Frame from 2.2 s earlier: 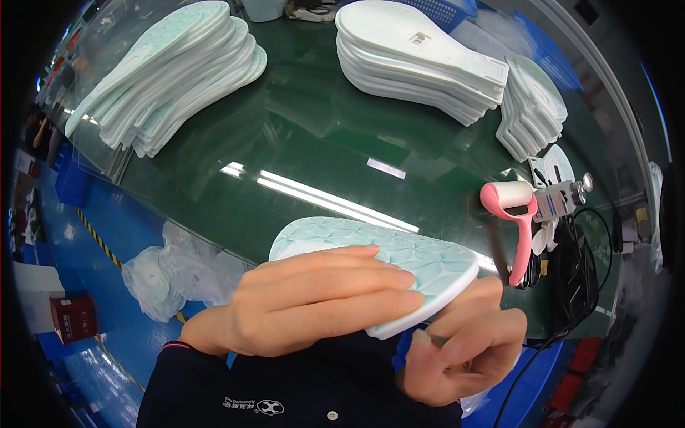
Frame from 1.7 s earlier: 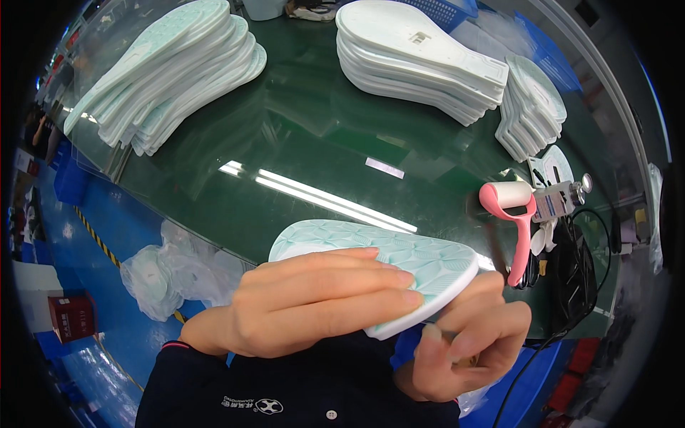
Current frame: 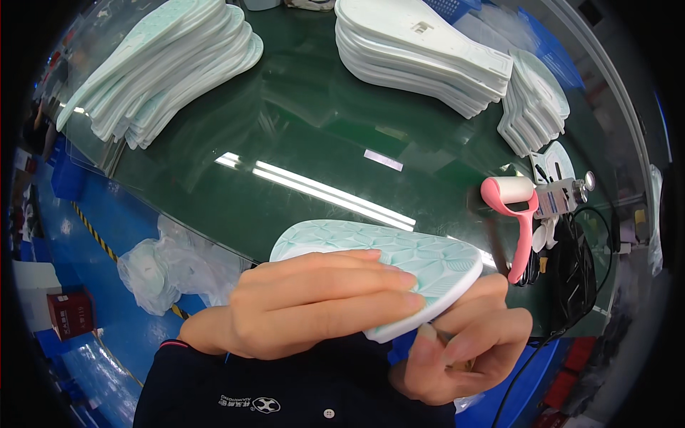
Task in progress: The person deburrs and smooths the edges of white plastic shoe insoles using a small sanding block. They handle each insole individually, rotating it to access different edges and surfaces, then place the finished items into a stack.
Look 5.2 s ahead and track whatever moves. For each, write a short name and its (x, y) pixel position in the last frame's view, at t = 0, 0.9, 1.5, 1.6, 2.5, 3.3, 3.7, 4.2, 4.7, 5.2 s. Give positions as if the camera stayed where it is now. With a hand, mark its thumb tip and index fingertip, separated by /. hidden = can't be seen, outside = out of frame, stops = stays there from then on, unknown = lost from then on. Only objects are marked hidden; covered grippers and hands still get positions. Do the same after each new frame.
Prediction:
white insole with mint floral pattern: (394, 264) (394, 272) (373, 268) (379, 272) (412, 271) (438, 254) (386, 277) (407, 264) (423, 267) (435, 280)
small tan sanding block: (444, 339) (441, 367) (470, 239) (460, 236) stops
left hand: (382, 313)/(397, 301) (384, 329)/(396, 312) (346, 325)/(346, 296) (335, 317)/(346, 296) (347, 274)/(331, 269) (345, 289)/(336, 254) (353, 263)/(356, 245) (344, 249)/(341, 234) (386, 326)/(378, 277) (421, 350)/(394, 293)
right hand: (397, 333)/(437, 347) (404, 360)/(463, 370) (497, 237)/(505, 227) (488, 246)/(502, 226) (436, 316)/(518, 230) (464, 322)/(542, 229) (391, 333)/(529, 238) (424, 322)/(523, 236) (427, 292)/(437, 212) (452, 344)/(505, 269)

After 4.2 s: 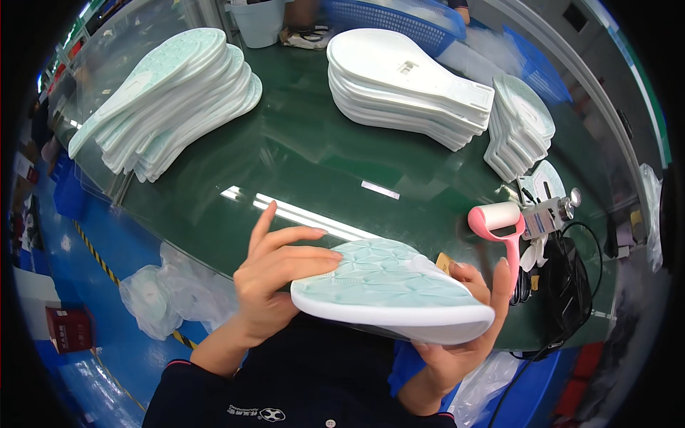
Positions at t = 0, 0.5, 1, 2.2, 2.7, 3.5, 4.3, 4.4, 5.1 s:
white insole with mint floral pattern: (391, 291) (403, 293) (410, 303) (399, 298) (379, 216) (432, 300) (407, 288) (396, 298) (365, 279)
pink lint roller: (502, 235) (502, 235) (502, 235) (502, 235) (502, 235) (502, 235) (502, 235) (499, 234) (460, 290)
left hand: (337, 280)/(333, 267) (370, 341)/(358, 301) (398, 359)/(371, 314) (352, 331)/(359, 291) (283, 201)/(311, 168) (383, 377)/(394, 313) (362, 324)/(375, 300) (348, 332)/(363, 309) (346, 303)/(349, 288)
right hand: (408, 339)/(498, 259) (410, 314)/(421, 243) (430, 356)/(479, 290) (410, 385)/(447, 317) (517, 298)/(477, 278) (519, 322)/(478, 309) (504, 261)/(508, 242) (509, 250)/(525, 231) (516, 330)/(524, 305)

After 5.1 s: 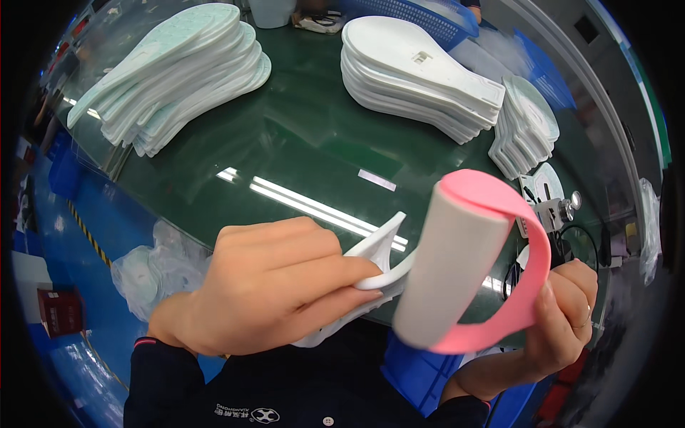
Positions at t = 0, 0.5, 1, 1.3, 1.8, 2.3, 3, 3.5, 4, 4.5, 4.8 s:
white insole with mint floral pattern: (377, 262) (384, 261) (386, 278) (387, 270) (415, 291) (407, 295) (404, 296) (405, 287) (415, 291) (412, 285) (393, 278)
small tan sanding block: (448, 254) (448, 254) (448, 254) (446, 251) (442, 346) (412, 334) (422, 329) (410, 352) (436, 355) (446, 251) (446, 228)
pink lint roller: (487, 273) (518, 236) (494, 225) stops
left hand: (354, 287)/(360, 271) (338, 297)/(354, 273) (347, 314)/(362, 289) (341, 305)/(357, 283) (363, 324)/(392, 300) (359, 331)/(389, 312) (362, 331)/(389, 310) (376, 336)/(395, 311) (386, 336)/(404, 311) (373, 320)/(396, 302) (354, 317)/(374, 294)
right hand: (527, 320)/(535, 295) (534, 265)/(554, 233) (499, 251)/(511, 237) (448, 259)/(462, 255) (430, 353)/(470, 343) (405, 345)/(448, 351) (410, 340)/(453, 344) (402, 360)/(443, 357) (429, 340)/(470, 340) (463, 314)/(491, 309) (487, 235)/(495, 223)

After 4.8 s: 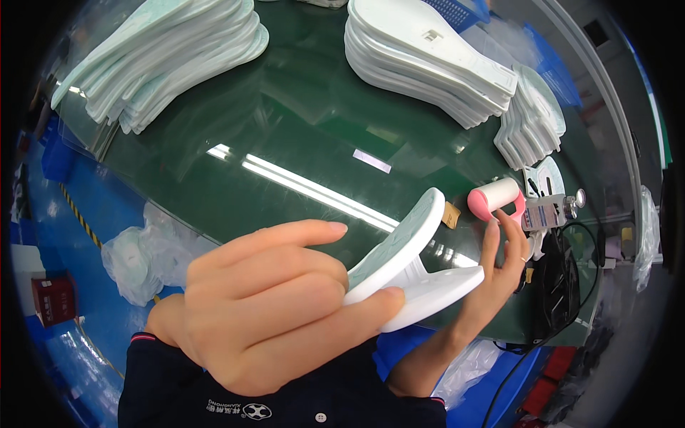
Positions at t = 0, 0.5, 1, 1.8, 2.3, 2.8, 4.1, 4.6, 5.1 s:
white insole with mint floral pattern: (409, 270) (398, 262) (431, 81) (435, 32) (438, 31) (436, 33) (432, 28) (425, 32) (437, 34)
left hand: (361, 312)/(388, 288) (286, 169)/(305, 179) (316, 20)/(315, 40) outside outside/(372, 3) (372, 18)/outside outside/(373, 6) (364, 8)/outside outside
right hand: (498, 227)/(506, 215) (554, 267)/(549, 251) (568, 166)/(555, 166) (491, 99)/(504, 85) (512, 102)/(528, 91) (498, 67)/(529, 54) (508, 66)/(515, 46) (505, 63)/(516, 60) (509, 62)/(522, 60)

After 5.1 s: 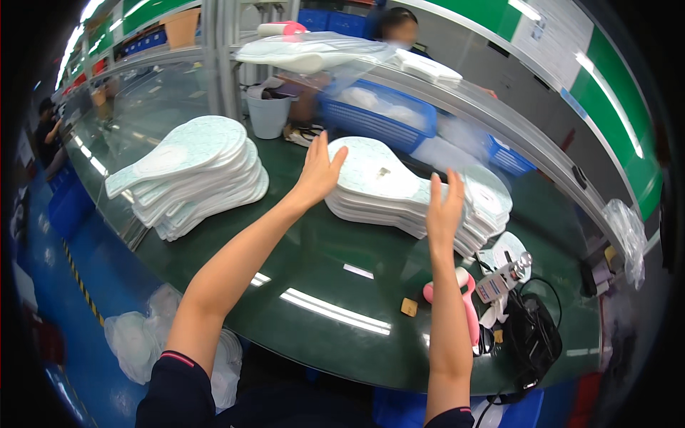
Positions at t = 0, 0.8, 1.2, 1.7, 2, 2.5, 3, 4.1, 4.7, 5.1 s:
white insole with mint floral pattern: (178, 151) (286, 222) (398, 311) (396, 313) (395, 317) (390, 317) (395, 315) (393, 320) (374, 314) (357, 303)
left hand: (341, 151)/(320, 133) (251, 199)/(246, 182) (361, 354)/(367, 304) (335, 343)/(335, 298) (326, 342)/(335, 312) (314, 334)/(332, 311) (333, 355)/(332, 302) (314, 337)/(332, 311) (275, 325)/(290, 306) (243, 306)/(260, 277)
right hand: (436, 181)/(450, 173) (332, 351)/(364, 295) (442, 381)/(411, 322) (421, 357)/(481, 338) (442, 359)/(479, 342) (417, 373)/(476, 344) (439, 361)/(475, 343) (417, 363)/(474, 348) (461, 363)/(452, 325) (445, 362)/(430, 317)

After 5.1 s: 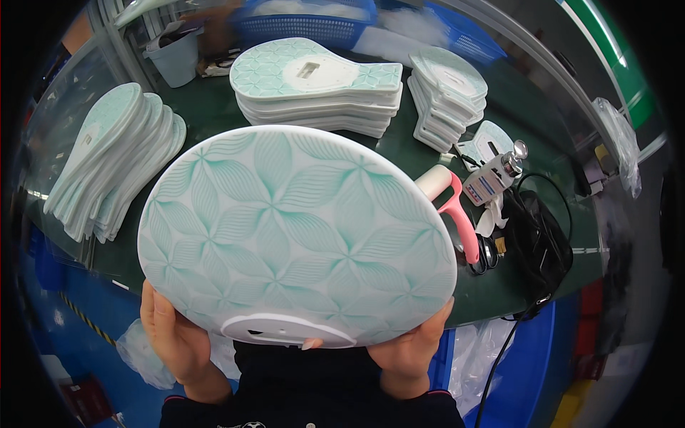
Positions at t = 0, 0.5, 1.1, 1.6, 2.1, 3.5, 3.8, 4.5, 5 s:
white insole with mint floral pattern: (294, 248) (297, 246) (287, 248) (299, 259) (339, 209) (233, 226) (294, 259) (314, 214) (328, 187)
left hand: (152, 303)/(162, 256) (159, 293)/(175, 249) outside/(388, 396) (159, 370)/(115, 290) (323, 403)/(327, 321) (185, 274)/(233, 210) (173, 286)/(223, 240) (283, 369)/(260, 258) (315, 417)/(299, 315)
right hand: (438, 317)/(404, 250) (370, 341)/(348, 268) (359, 364)/(340, 314) (363, 371)/(338, 324) (523, 210)/(440, 142) (321, 327)/(320, 249) (381, 325)/(351, 263) (481, 207)/(370, 146) (487, 130)/(349, 81)

